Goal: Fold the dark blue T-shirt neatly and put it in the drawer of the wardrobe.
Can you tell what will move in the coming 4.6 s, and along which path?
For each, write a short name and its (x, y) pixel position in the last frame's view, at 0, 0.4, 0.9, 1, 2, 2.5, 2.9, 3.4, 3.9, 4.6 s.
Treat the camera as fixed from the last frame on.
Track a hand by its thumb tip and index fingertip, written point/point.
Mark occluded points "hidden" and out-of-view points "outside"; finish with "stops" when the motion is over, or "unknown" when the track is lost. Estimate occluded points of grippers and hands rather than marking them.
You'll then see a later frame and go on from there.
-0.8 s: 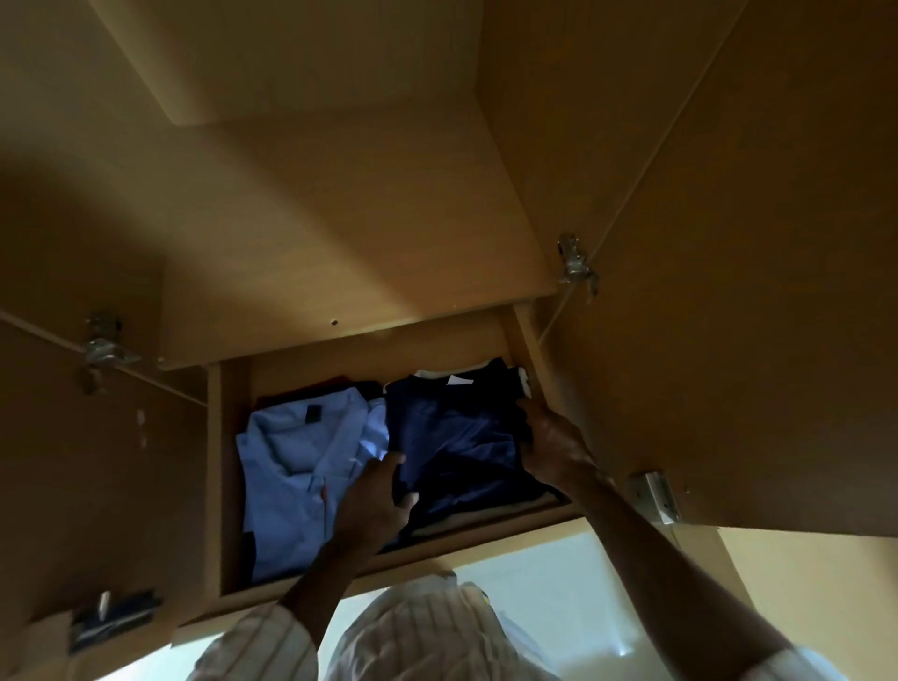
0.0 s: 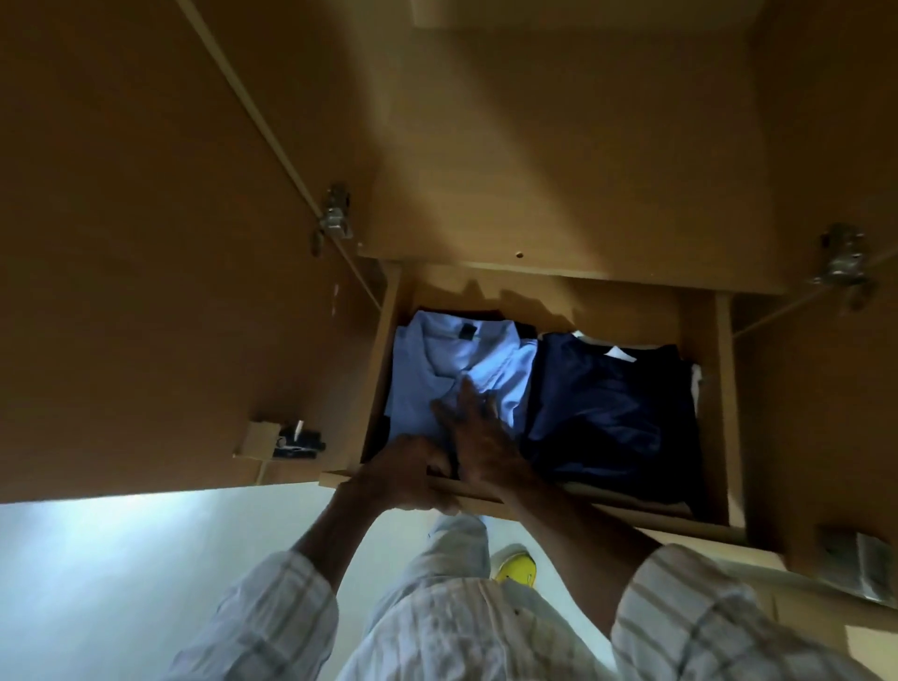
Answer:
folded clothes stack with dark blue T-shirt: (613, 418) (613, 418) (613, 418) (613, 418) (618, 409) (628, 340) (637, 318) (676, 243) (676, 243) hidden
folded clothes stack with light blue polo: (456, 386) (458, 361) (469, 319) (471, 317) (481, 309) (481, 309) (481, 309) (481, 309) (481, 309) hidden
wooden drawer: (547, 407) (547, 407) (547, 407) (547, 407) (547, 407) (547, 407) (547, 407) (546, 391) (540, 341) (564, 299)
left hand: (458, 510)/(438, 496) (463, 507)/(439, 480) (461, 512)/(446, 478) (463, 512)/(447, 479) (540, 528)/(552, 485) unknown
right hand: (447, 447)/(435, 400) (446, 410)/(438, 368) (464, 369)/(453, 305) (465, 362)/(453, 298) (591, 477)/(592, 399) (593, 404)/(595, 330) (581, 387)/(597, 319) (658, 277)/(667, 275) (659, 280)/(662, 279) (669, 296)/(663, 261)

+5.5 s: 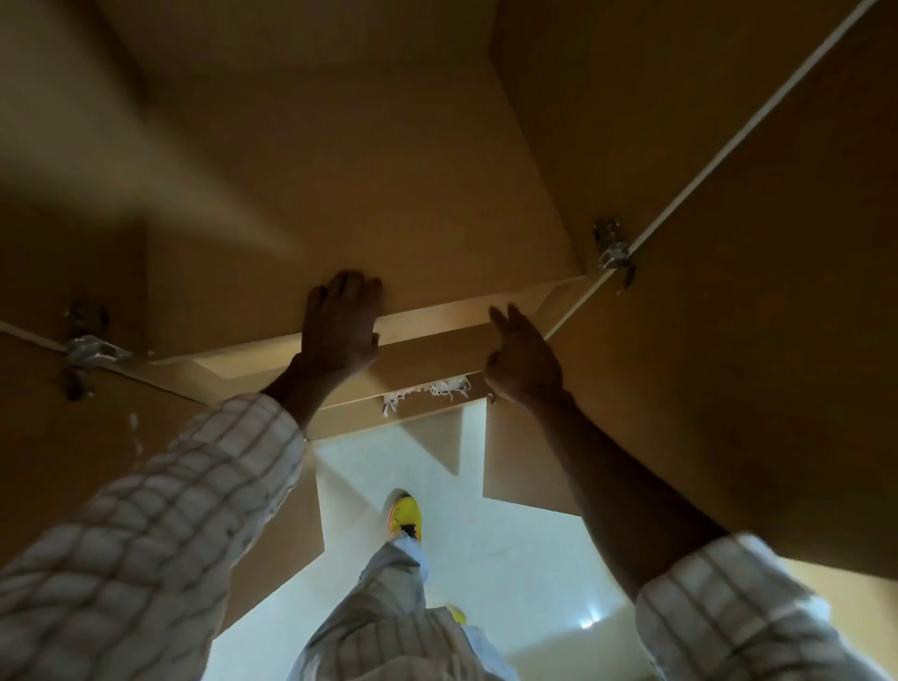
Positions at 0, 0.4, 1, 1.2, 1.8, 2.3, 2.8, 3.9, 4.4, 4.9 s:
wooden wardrobe door with keyhole and sticker: (758, 337) (758, 337) outside (880, 289) (679, 97) (639, 34) (648, 51) hidden hidden hidden
plain wooden wardrobe door with handle: (70, 456) (70, 456) (70, 456) (70, 456) (70, 456) (70, 456) (70, 456) outside (92, 201) (119, 71)
left hand: (367, 345)/(370, 298) (513, 458)/(513, 415) outside (876, 578)/(868, 512) (459, 281)/(446, 299) (399, 164)/(407, 171) (370, 236)/(380, 214) outside outside (332, 394)/(281, 454)
right hand: (496, 355)/(495, 301) (563, 522)/(553, 486) (775, 539)/(775, 488) (739, 530)/(719, 491) (470, 350)/(476, 366) (423, 270)/(435, 284) (415, 325)/(432, 297) outside outside (435, 374)/(427, 333)

